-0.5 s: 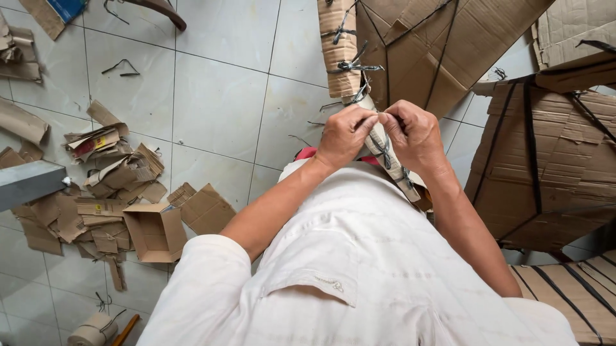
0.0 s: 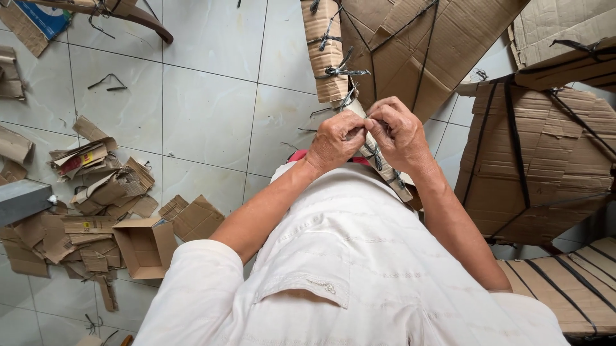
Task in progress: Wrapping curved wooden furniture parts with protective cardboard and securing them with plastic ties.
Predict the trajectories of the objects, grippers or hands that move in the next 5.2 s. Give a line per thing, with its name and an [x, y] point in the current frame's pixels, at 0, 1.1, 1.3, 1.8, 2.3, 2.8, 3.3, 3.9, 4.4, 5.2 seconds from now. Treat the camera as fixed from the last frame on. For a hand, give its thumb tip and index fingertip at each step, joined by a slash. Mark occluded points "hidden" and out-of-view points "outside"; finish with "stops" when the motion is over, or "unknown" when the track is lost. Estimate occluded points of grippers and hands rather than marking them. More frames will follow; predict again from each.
black plastic tie string: [366, 119] [363, 123] [361, 125] [354, 130] [355, 129] [353, 128] [376, 124] [366, 117] [360, 121] [358, 121]
left hand: [368, 130]/[371, 131] [359, 120]/[361, 124] [357, 118]/[359, 125] [346, 113]/[345, 107] [354, 138]/[346, 137] [329, 138]/[324, 145] [364, 115]/[367, 122] [366, 123]/[367, 123] [360, 114]/[362, 119] [351, 130]/[351, 101]
right hand: [366, 119]/[369, 123] [373, 124]/[369, 110] [361, 129]/[366, 109] [359, 133]/[362, 134] [357, 128]/[358, 133] [373, 117]/[373, 118] [389, 116]/[392, 125] [371, 112]/[362, 109] [366, 124]/[363, 120] [362, 122]/[359, 119]

